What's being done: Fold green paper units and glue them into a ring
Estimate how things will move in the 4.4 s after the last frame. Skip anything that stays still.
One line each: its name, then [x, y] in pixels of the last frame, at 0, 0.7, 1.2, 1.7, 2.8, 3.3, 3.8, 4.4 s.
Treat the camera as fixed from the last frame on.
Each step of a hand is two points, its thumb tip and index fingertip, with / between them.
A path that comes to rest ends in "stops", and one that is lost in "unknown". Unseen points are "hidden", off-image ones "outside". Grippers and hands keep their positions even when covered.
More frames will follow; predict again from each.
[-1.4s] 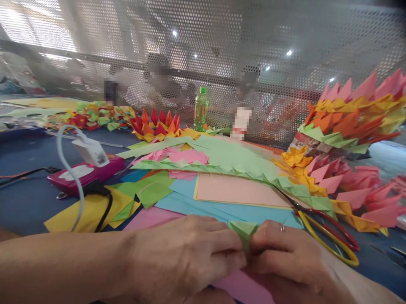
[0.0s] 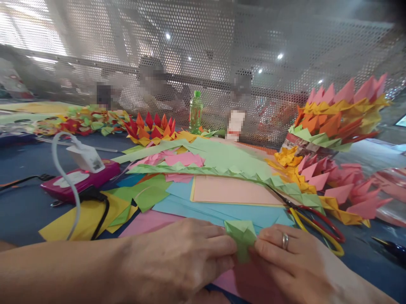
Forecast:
small folded green paper unit: [242, 236] [242, 242] [240, 239] [235, 240] [238, 237] [241, 238] [240, 241] [242, 246]
left hand: outside/[221, 284] [227, 301]/[233, 278] outside/[235, 272] outside/[234, 281] [221, 298]/[237, 281] [216, 301]/[219, 287] [220, 300]/[217, 286] outside/[221, 287]
right hand: [260, 252]/[252, 268] [268, 247]/[248, 247] [251, 253]/[245, 259] [249, 253]/[243, 262] [257, 259]/[247, 280] [258, 264]/[251, 272] [263, 252]/[249, 257] [269, 250]/[260, 257]

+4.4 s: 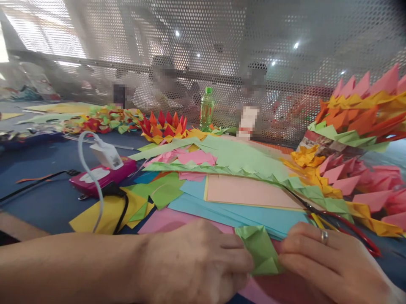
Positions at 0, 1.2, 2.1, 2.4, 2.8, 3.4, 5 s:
small folded green paper unit: [260, 251] [259, 248] [253, 239] [253, 239] [253, 241] [254, 241] [258, 238]
left hand: outside/[239, 293] outside/[249, 292] [254, 297]/[236, 273] [248, 294]/[244, 273] [231, 298]/[244, 281] outside/[251, 281] outside/[248, 286]
right hand: [291, 259]/[280, 265] [282, 273]/[272, 277] [268, 253]/[266, 262] [266, 250]/[266, 264] [266, 252]/[254, 257] [272, 264]/[264, 281] unknown

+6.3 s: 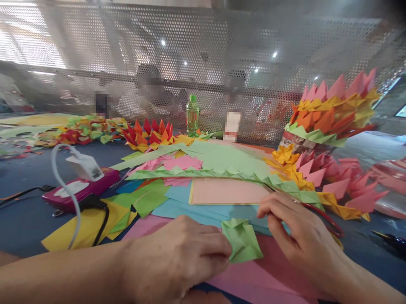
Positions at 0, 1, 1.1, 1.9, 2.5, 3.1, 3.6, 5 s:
small folded green paper unit: [241, 241] [241, 239] [239, 240] [241, 227] [249, 220] [243, 226] [242, 217] [246, 218]
left hand: outside/[236, 277] [239, 242]/[242, 218] [237, 240]/[240, 225] [248, 222]/[230, 216] [236, 212]/[247, 221] [237, 234]/[242, 236] [235, 216]/[237, 214] [239, 220]/[247, 224]
right hand: [270, 216]/[265, 223] [255, 215]/[266, 236] [255, 215]/[264, 233] [254, 232]/[254, 239] [264, 218]/[254, 221] [251, 239]/[254, 245] [248, 219]/[249, 218] [256, 221]/[247, 209]

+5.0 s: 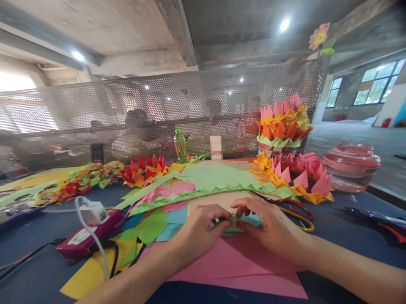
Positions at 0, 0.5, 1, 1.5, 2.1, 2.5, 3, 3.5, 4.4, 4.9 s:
small folded green paper unit: [233, 222] [231, 225] [232, 224] [232, 225] [233, 224] [234, 224] [232, 226] [233, 227] [225, 217] hidden
left hand: [228, 225]/[235, 227] [225, 226]/[232, 230] [227, 225]/[231, 231] [228, 226]/[228, 235] [230, 225]/[232, 232] [230, 224]/[231, 231] [236, 241]/[229, 239] [222, 236]/[228, 246] [220, 225]/[226, 229] unknown
right hand: [241, 223]/[232, 214] [238, 228]/[225, 222] [239, 229]/[226, 217] [239, 228]/[227, 225] [240, 228]/[234, 225] [243, 232]/[241, 234] [241, 227]/[242, 232] [246, 230]/[242, 238] [224, 161]/[220, 156] [222, 157]/[220, 152]

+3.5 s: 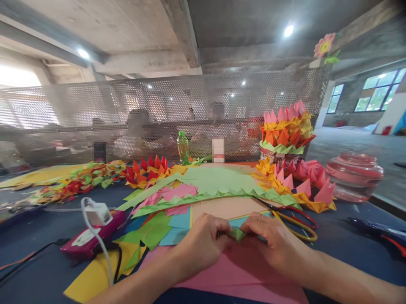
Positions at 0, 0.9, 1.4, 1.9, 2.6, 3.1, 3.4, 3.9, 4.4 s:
small folded green paper unit: [237, 234] [228, 223] hidden hidden [220, 206] [228, 217] [227, 222] [227, 229] [226, 236]
left hand: [226, 243]/[232, 253] [224, 231]/[229, 235] unknown
right hand: [249, 237]/[246, 246] [226, 165]/[223, 159] [224, 160]/[222, 155] [225, 164]/[223, 159] [221, 192]/[222, 204] [228, 222]/[236, 225] [228, 224]/[235, 228] [234, 230]/[232, 232] [237, 237]/[236, 237]

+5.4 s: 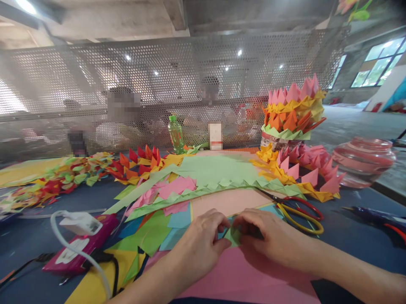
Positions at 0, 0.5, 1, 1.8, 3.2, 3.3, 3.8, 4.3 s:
left hand: [224, 243]/[229, 233] [225, 245]/[229, 235] [223, 244]/[230, 238] [223, 239]/[228, 245] [218, 254]/[227, 261] [215, 257]/[225, 259] [231, 255]/[232, 260] [230, 257]/[234, 261]
right hand: [250, 238]/[239, 236] [251, 240]/[239, 235] [246, 237]/[240, 240] [243, 235]/[241, 241] [252, 242]/[243, 251] [252, 245]/[245, 254] [251, 244]/[242, 251] [249, 240]/[250, 253]

